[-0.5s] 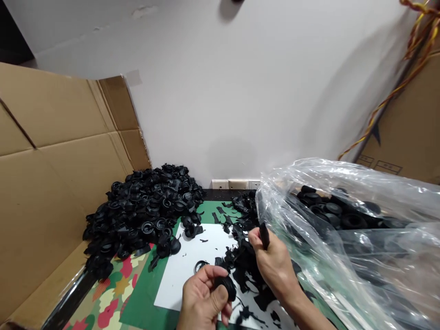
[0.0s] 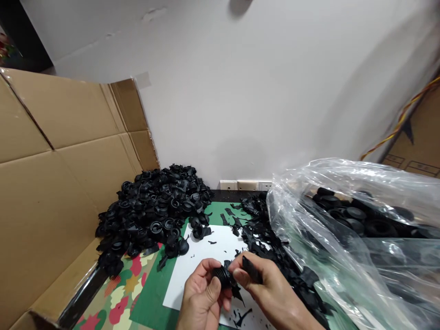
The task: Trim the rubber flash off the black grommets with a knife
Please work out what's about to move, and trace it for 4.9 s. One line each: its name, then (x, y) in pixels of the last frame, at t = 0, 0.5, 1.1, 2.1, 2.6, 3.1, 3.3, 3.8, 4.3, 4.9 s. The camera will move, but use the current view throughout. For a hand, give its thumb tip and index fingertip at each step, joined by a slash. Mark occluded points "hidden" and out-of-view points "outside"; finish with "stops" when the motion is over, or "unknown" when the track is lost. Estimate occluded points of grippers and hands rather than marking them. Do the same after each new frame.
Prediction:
black rubber grommet: (222, 277) (221, 272) (215, 287) (220, 284) (223, 289) (224, 281) (225, 280) (219, 274) (219, 272) (223, 277)
black-handled trimming knife: (251, 270) (245, 274) (287, 231) (237, 303) (274, 239) (267, 281) (264, 282) (270, 274) stops
left hand: (221, 277)/(219, 265) (235, 284)/(223, 263) (229, 293)/(226, 276) (233, 298)/(229, 273) (239, 306)/(229, 279) (226, 285)/(229, 266) (225, 286)/(228, 265) (211, 272)/(224, 260) (211, 268)/(224, 261) (218, 277)/(226, 262)
right hand: (231, 266)/(235, 277) (227, 269)/(235, 285) (257, 239)/(260, 248) (240, 286)/(227, 288) (266, 240)/(268, 248) (244, 274)/(256, 295) (240, 278)/(245, 295) (249, 271)/(255, 282) (248, 265)/(256, 280) (247, 268)/(252, 281)

